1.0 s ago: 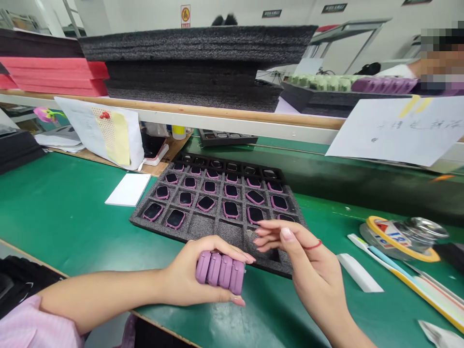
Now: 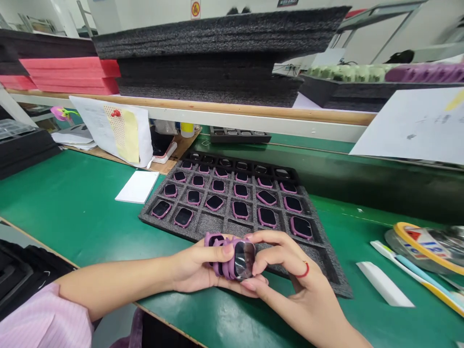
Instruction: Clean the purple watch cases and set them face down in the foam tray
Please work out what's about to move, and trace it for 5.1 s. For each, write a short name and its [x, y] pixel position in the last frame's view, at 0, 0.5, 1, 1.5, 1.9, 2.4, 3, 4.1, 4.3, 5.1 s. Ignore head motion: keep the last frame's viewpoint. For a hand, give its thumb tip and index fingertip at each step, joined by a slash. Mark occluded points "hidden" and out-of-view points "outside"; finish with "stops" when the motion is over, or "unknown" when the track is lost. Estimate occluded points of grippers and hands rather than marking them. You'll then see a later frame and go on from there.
purple watch case: [242, 260] [246, 267] [248, 272] [246, 267] [249, 270] [250, 263] [308, 259] stops
purple watch case: [219, 251] [221, 258] [222, 262] [221, 258] [220, 254] [219, 257] [221, 255] [217, 266] stops
purple watch case: [210, 246] [213, 252] [214, 254] [212, 254] [213, 250] [212, 251] [210, 250] [209, 264] stops
left hand: [233, 247]/[254, 251] [232, 248]/[257, 257] [234, 253]/[258, 261] [235, 253]/[249, 252] [243, 254]/[242, 250] [242, 252]/[240, 251] [238, 245]/[244, 248] [234, 235]/[253, 263] stops
right hand: [245, 269]/[254, 272] [304, 236]/[304, 232] [299, 310]/[263, 285] [259, 297]/[247, 282] [239, 279]/[244, 247] [252, 270]/[247, 243] [318, 251]/[304, 236] [281, 237]/[280, 235] [283, 234]/[281, 233] unknown

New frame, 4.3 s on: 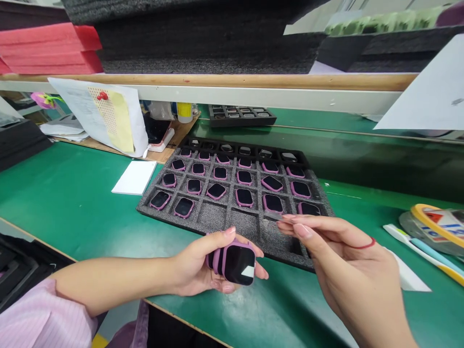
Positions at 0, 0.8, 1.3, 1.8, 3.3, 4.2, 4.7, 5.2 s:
purple watch case: [239, 264] [240, 261] [235, 266] [243, 260] hidden [279, 236] stops
purple watch case: [220, 260] [220, 259] [221, 254] [221, 254] [245, 262] [245, 262] [250, 266] [262, 233]
purple watch case: [212, 259] [211, 259] [213, 251] [213, 248] [221, 260] [220, 256] [221, 251] [225, 265]
left hand: [237, 227]/[260, 256] [235, 226]/[258, 254] [242, 239]/[244, 254] [240, 228]/[254, 252] [240, 224]/[269, 254] [242, 227]/[260, 250] [244, 229]/[239, 255] [241, 230]/[242, 267]

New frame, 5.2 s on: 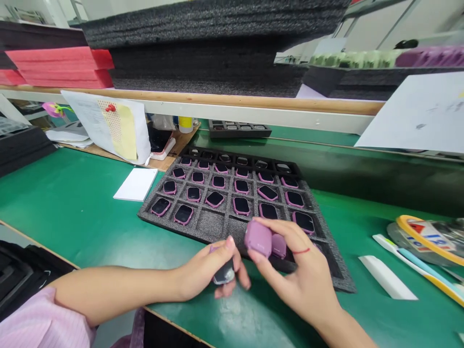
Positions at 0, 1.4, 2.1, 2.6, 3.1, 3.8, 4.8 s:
purple watch case: [258, 239] [240, 231] stops
purple watch case: [223, 269] [239, 265] [241, 265] [244, 273] [252, 241] hidden [214, 225]
stack of purple watch cases: hidden hidden hidden hidden hidden [180, 215] [166, 188]
left hand: [238, 236]/[239, 272] [236, 228]/[262, 262] [235, 227]/[257, 262] [238, 233]/[246, 264] [246, 243]/[241, 266] [246, 318]/[243, 321] unknown
right hand: [250, 247]/[254, 223] [286, 239]/[289, 234] [274, 320]/[247, 285] [234, 279]/[239, 247] [241, 247]/[244, 224] [179, 220]/[185, 213] [160, 193]/[161, 186]

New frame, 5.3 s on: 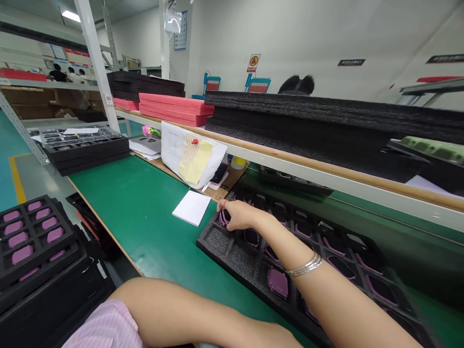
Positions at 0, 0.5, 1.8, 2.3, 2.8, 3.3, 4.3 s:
stack of purple watch cases: [225, 217] [253, 234] outside outside [330, 345] outside outside
right hand: [218, 221]/[218, 214] [245, 233]/[245, 226] outside/[369, 298] outside/[370, 295] outside/[371, 308] [400, 337]/[318, 283] outside/[394, 304]

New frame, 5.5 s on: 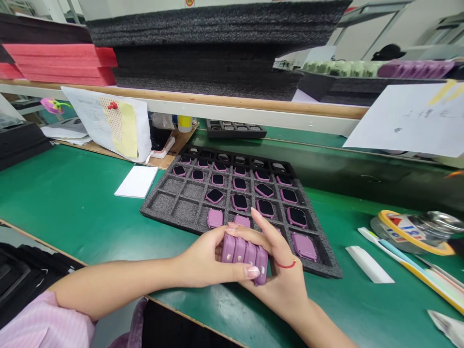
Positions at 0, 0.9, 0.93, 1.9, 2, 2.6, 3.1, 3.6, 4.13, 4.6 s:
purple watch case: [262, 266] [255, 260] [256, 261] [262, 261] [265, 258] [265, 253] [266, 255] stops
stack of purple watch cases: [240, 253] [231, 255] [231, 256] [240, 260] [242, 253] [244, 243] [245, 246] [243, 250] stops
left hand: [259, 272]/[255, 245] [264, 292]/[259, 244] [264, 293]/[260, 246] [259, 285]/[270, 243] [255, 284]/[259, 219] [257, 250]/[248, 236] [243, 257]/[247, 236] [243, 266]/[248, 239] [244, 267]/[252, 232] [244, 267]/[251, 231]
right hand: [227, 259]/[250, 211] [280, 243]/[269, 200] [285, 233]/[268, 199] [225, 274]/[240, 204] [224, 266]/[250, 200] [232, 253]/[255, 199] [228, 257]/[259, 198] [232, 258]/[257, 203] stops

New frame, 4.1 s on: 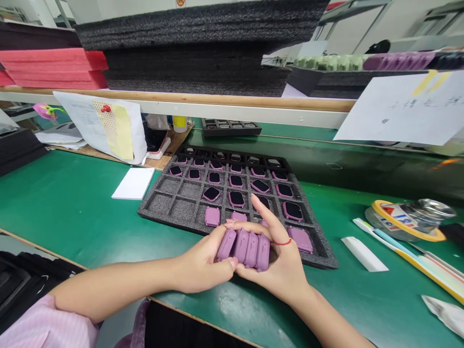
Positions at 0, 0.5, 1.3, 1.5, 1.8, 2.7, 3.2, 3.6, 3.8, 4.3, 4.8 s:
purple watch case: [262, 253] [262, 253] [260, 257] [261, 264] [260, 265] [242, 251] [240, 256] [239, 253] [234, 251] [238, 247] [185, 207]
stack of purple watch cases: [240, 246] [240, 246] [238, 251] [238, 255] [237, 256] [217, 245] [215, 248] [216, 246] [217, 245] [215, 244] [226, 278]
left hand: [241, 263]/[248, 227] [241, 262]/[248, 227] [261, 308]/[250, 227] [262, 300]/[261, 248] [267, 313]/[263, 256] [226, 235]/[256, 248] [220, 231]/[253, 241] [223, 231]/[247, 241] [230, 236]/[248, 238] [223, 224]/[246, 241] [247, 321]/[257, 288]
right hand: [229, 255]/[252, 196] [229, 256]/[252, 196] [221, 267]/[253, 198] [226, 276]/[254, 204] [224, 277]/[254, 204] [263, 260]/[270, 231] [266, 271]/[282, 225] unknown

